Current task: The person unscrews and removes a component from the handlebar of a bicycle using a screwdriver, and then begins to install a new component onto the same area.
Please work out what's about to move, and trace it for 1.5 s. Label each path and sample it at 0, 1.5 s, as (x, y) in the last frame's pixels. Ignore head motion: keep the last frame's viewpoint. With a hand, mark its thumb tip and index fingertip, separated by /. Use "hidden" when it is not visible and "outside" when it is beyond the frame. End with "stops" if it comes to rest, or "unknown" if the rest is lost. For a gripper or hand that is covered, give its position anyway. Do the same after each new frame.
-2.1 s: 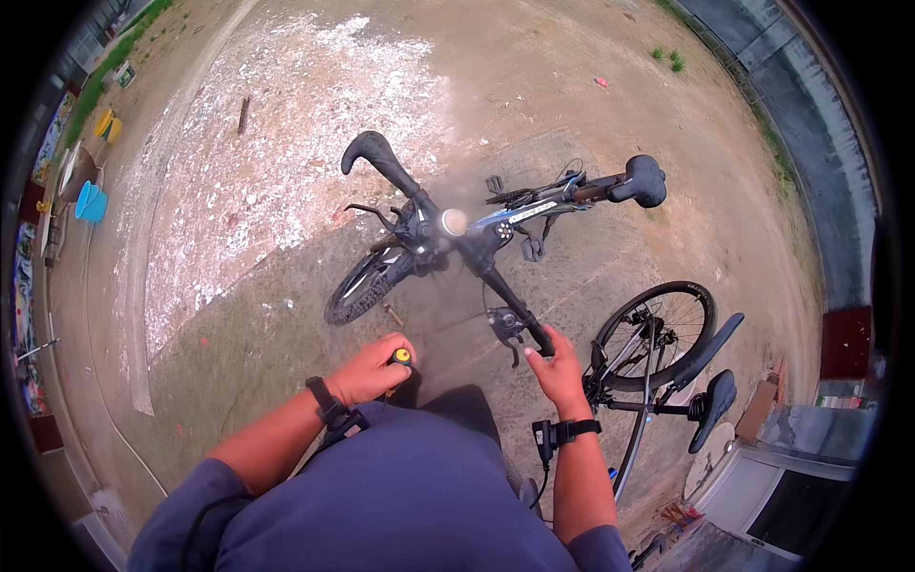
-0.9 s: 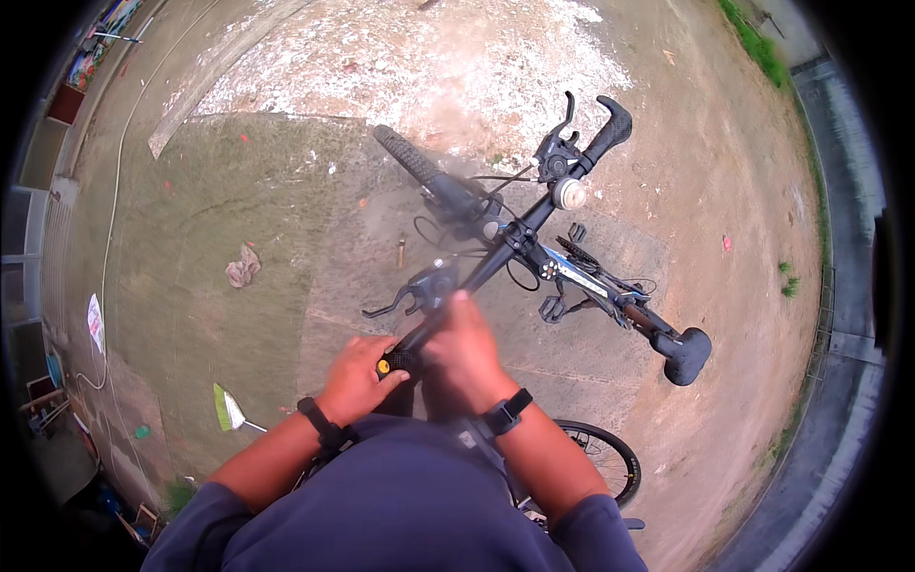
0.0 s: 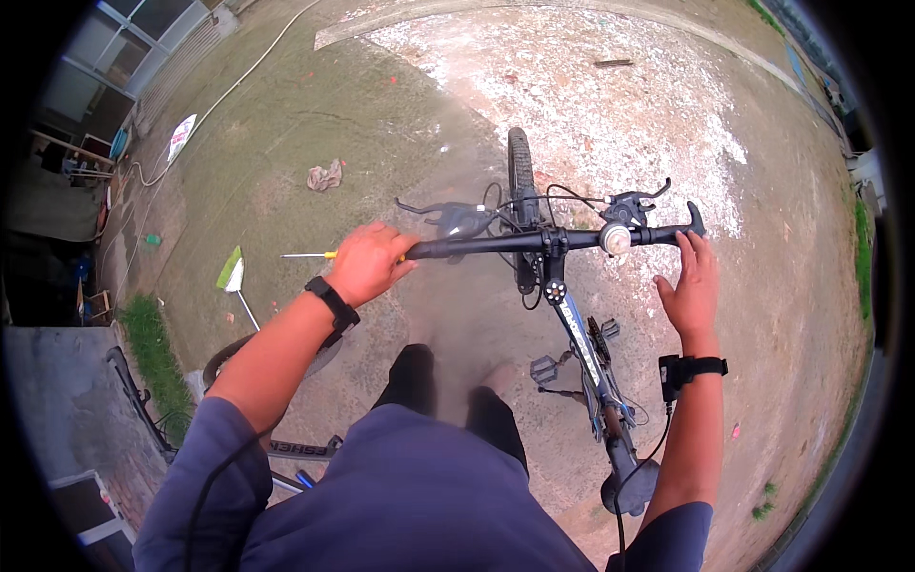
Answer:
left hand: (410, 267)/(413, 243) (444, 254)/(423, 213)
right hand: (667, 274)/(681, 236) (643, 232)/(650, 224)

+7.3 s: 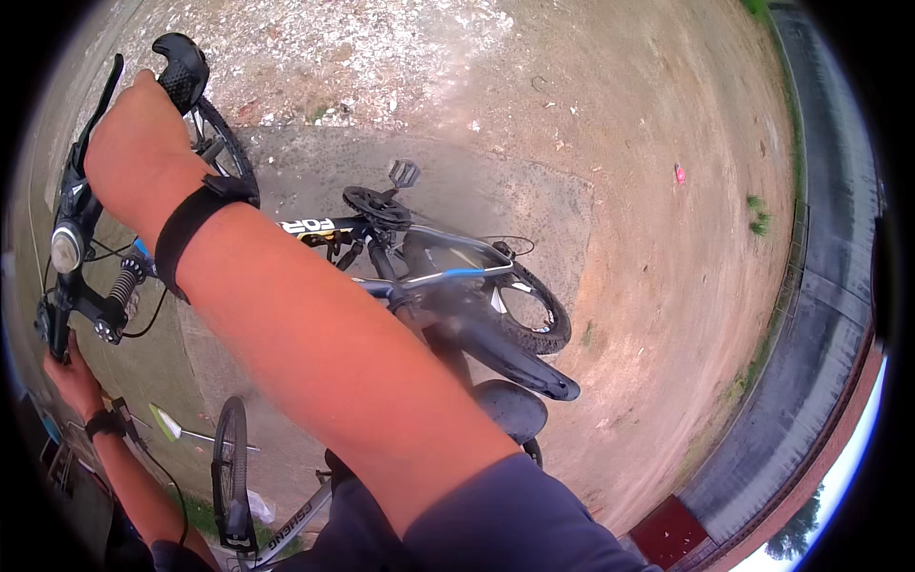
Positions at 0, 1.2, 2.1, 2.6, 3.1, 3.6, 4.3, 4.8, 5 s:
black and blue mountain bike: (329, 257) (316, 271) (339, 259) (212, 274) (149, 312) (139, 329) (160, 333) stops
green and yellow screwdriver: hidden hidden hidden (108, 400) (111, 400) (79, 370) hidden hidden hidden
left hand: (69, 341)/(53, 348) (64, 346)/(53, 355) (62, 355)/(45, 345) (75, 351)/(53, 336) (77, 341)/(48, 331) (86, 345)/(52, 337) stops
right hand: (120, 172)/(123, 163) (106, 189)/(105, 171) (117, 154)/(120, 147) (166, 133)/(164, 127) (196, 124)/(183, 118) (208, 122)/(198, 113) (207, 103)/(202, 93) (210, 97)/(204, 88) (201, 105)/(201, 92)

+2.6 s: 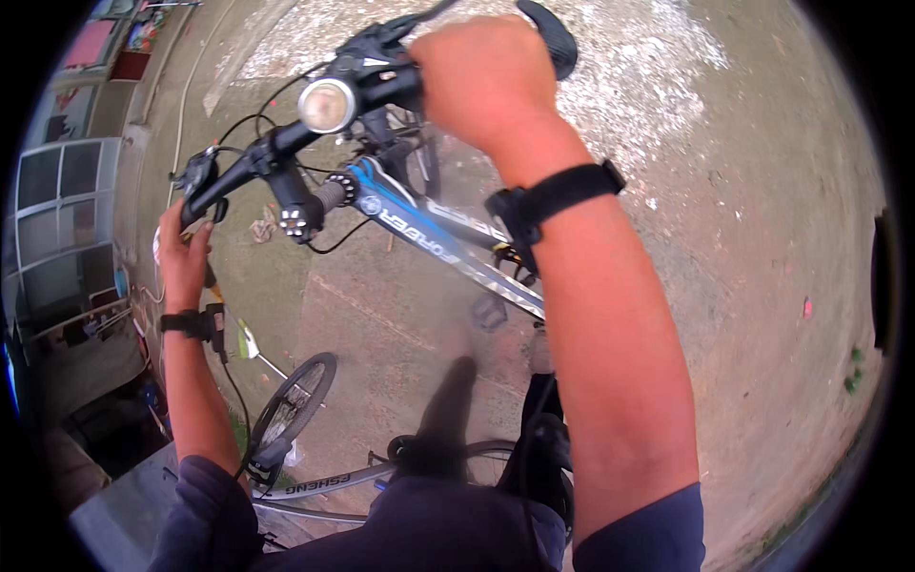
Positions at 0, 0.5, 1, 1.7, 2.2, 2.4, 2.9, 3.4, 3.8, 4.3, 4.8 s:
black and blue mountain bike: (415, 232) (396, 230) (394, 240) (403, 246) (409, 247) (404, 244) (391, 258) (392, 263) (395, 268) (439, 249) (418, 246)
green and yellow screwdriver: (213, 289) (223, 291) (202, 246) hidden hidden hidden hidden hidden hidden (241, 370) (134, 367)
left hand: (201, 227)/(182, 200) (215, 219)/(182, 192) (226, 228)/(185, 199) (232, 225)/(199, 207) (234, 223)/(201, 206) (233, 227)/(202, 212) (231, 248)/(206, 232) (237, 255)/(214, 238) (241, 256)/(219, 234) (221, 323)/(216, 310) (107, 335)/(112, 329)
right hand: (436, 78)/(432, 71) (475, 87)/(467, 74) (489, 92)/(483, 78) (487, 73)/(489, 62) (490, 70)/(489, 59) (480, 73)/(486, 61) (452, 85)/(449, 77) (468, 89)/(466, 78) (490, 91)/(486, 77) (486, 102)/(480, 84) (476, 113)/(449, 69)

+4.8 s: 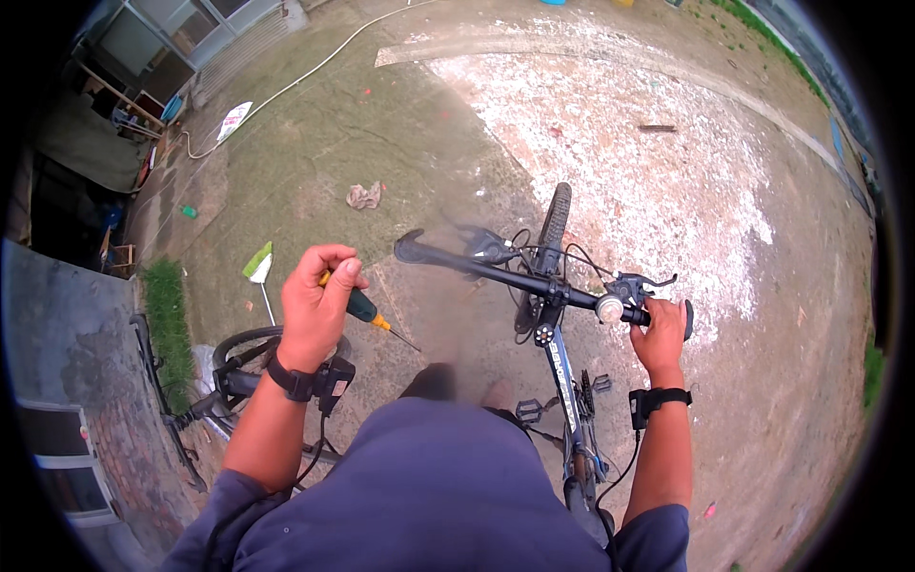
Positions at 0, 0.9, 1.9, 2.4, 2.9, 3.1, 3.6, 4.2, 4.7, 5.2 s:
black and blue mountain bike: (558, 357) (560, 337) stops
green and yellow screwdriver: (372, 315) (399, 192) (449, 181) (459, 184) (483, 206) (487, 196) (493, 194) stops
left hand: (354, 262)/(353, 256) (400, 153)/(398, 136) (459, 195)/(458, 155) (465, 202)/(470, 161) (473, 216)/(504, 204) (476, 205)/(508, 184) (482, 203)/(527, 171) (486, 207)/(532, 173) (486, 210)/(534, 171) (480, 200)/(530, 167)
right hand: (638, 327)/(647, 302) (464, 291)/(466, 280) (500, 273)/(513, 249) stops

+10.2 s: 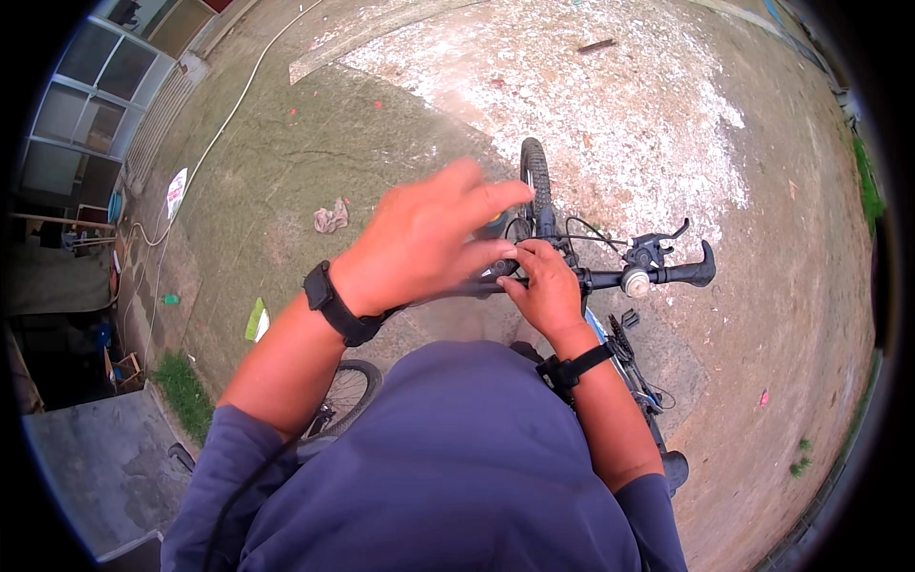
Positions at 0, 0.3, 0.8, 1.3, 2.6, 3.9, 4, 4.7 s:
green and yellow screwdriver: (493, 230) (492, 233) (491, 222) (493, 234) (486, 220) (478, 220) (480, 220) (483, 248)
left hand: (489, 249)/(527, 195) (483, 247)/(528, 195) (490, 238)/(523, 183) (496, 249)/(535, 189) (489, 242)/(513, 187) (487, 236)/(496, 175) (489, 238)/(499, 178) (475, 258)/(503, 241)

